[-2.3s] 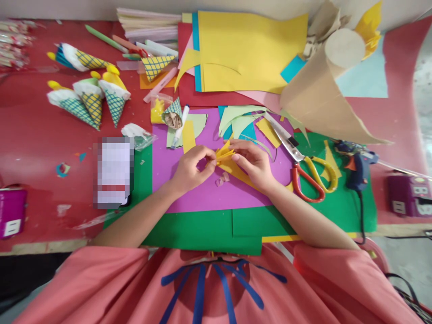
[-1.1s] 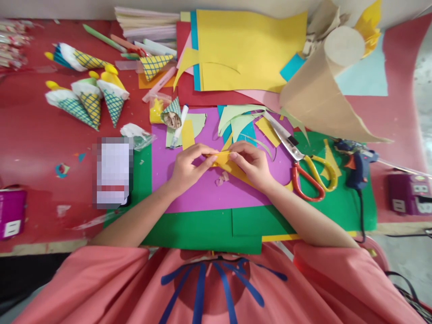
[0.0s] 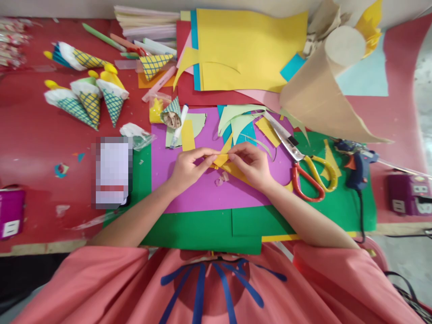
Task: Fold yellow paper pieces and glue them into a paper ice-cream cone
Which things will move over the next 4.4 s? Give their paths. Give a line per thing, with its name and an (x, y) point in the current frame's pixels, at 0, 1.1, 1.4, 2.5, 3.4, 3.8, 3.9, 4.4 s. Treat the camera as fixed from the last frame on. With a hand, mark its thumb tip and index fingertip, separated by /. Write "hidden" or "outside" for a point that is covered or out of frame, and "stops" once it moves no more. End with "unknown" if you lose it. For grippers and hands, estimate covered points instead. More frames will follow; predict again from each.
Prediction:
folded yellow paper piece: (223, 158) (223, 160) (222, 161) (224, 159) (223, 160) (223, 160) (222, 160) (226, 150)
left hand: (216, 157)/(219, 154) (218, 158)/(219, 160) (216, 155)/(216, 159) (219, 157)/(217, 157) (221, 160)/(216, 164) (222, 160)/(217, 164) (222, 160)/(217, 165) (215, 155)/(210, 168)
right hand: (229, 155)/(228, 155) (227, 157)/(224, 160) (227, 158)/(225, 162) (229, 155)/(228, 160) (225, 158)/(223, 158) (227, 155)/(226, 161) (226, 155)/(226, 161) (227, 155)/(227, 146)

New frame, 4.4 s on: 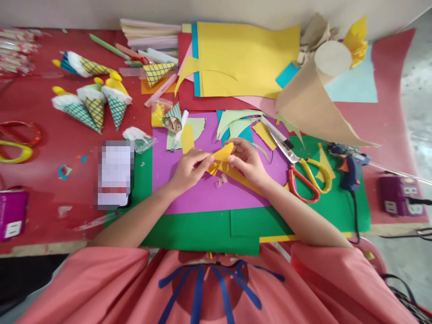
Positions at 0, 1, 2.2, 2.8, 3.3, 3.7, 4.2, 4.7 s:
folded yellow paper piece: (224, 153) (225, 159) (220, 162) (217, 162) (220, 167) (232, 148) (233, 144) hidden
left hand: (214, 157)/(209, 170) (221, 167)/(210, 177) (216, 156)/(211, 167) (208, 153)/(204, 166) (217, 161)/(208, 171) (215, 171)/(215, 167) (216, 168)/(219, 167) (217, 162)/(217, 158)
right hand: (226, 158)/(225, 149) (222, 164)/(223, 164) (226, 157)/(227, 163) (227, 157)/(228, 164) (223, 165)/(222, 165) (238, 147)/(236, 144) (240, 147)/(236, 148) (224, 160)/(223, 163)

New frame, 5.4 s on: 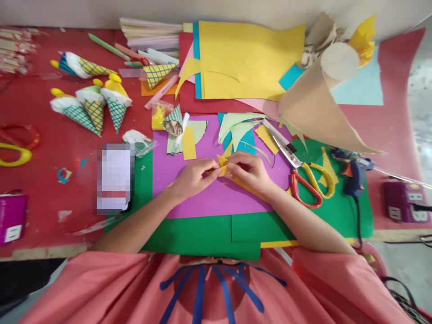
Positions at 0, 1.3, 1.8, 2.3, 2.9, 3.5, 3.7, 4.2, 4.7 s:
folded yellow paper piece: (221, 168) (210, 162) (211, 161) (215, 163) (210, 160) stops
blue hot glue gun: (356, 168) (356, 168) hidden hidden (263, 149) (261, 155) stops
left hand: (221, 171)/(216, 176) (209, 160)/(207, 163) (210, 160)/(208, 163) (213, 163)/(211, 168) (210, 157)/(205, 166) stops
right hand: (228, 165)/(227, 172) (323, 171)/(325, 162) unknown

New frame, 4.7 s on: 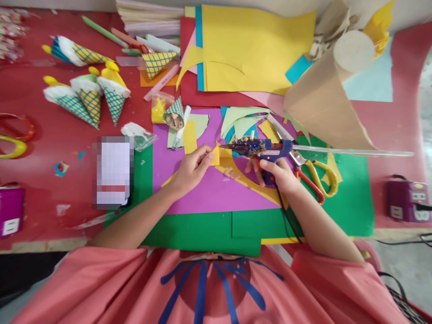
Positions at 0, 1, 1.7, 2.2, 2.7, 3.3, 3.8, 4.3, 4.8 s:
right hand: (258, 161)/(257, 170) (258, 163)/(258, 173) (257, 164)/(258, 173) (255, 165)/(255, 173) (261, 164)/(252, 171) (263, 165)/(251, 171) (259, 172)/(248, 174) (264, 164)/(250, 171) (261, 166)/(249, 170)

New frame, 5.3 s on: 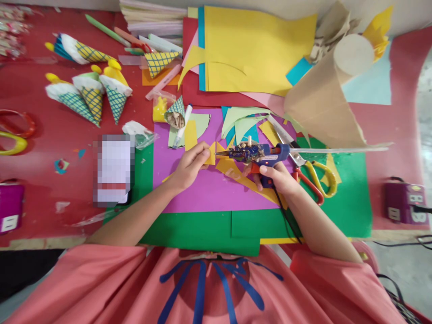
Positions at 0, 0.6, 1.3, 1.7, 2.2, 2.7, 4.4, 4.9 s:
blue hot glue gun: (265, 156) (263, 158) (262, 154) (264, 154) (262, 157) (262, 159) (349, 175) (349, 175)
right hand: (259, 168)/(248, 172) (257, 169)/(250, 178) (256, 165)/(250, 176) (257, 166)/(250, 173) (255, 169)/(248, 175) (254, 171)/(250, 175) (365, 167)/(374, 171) unknown

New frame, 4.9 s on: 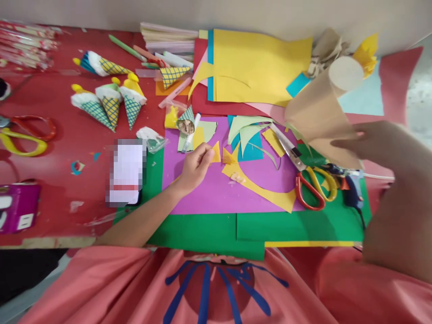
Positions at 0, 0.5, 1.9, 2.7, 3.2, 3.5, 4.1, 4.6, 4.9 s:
folded yellow paper piece: (215, 153) (214, 151) (224, 163) (223, 163) (225, 164) (226, 166) stops
folded yellow paper piece: (228, 157) (228, 157) (236, 164) (237, 161) (235, 165) stops
left hand: (214, 150)/(208, 161) (212, 148)/(207, 159) (223, 161)/(214, 170) (221, 161)/(214, 169) (223, 162)/(215, 170) stops

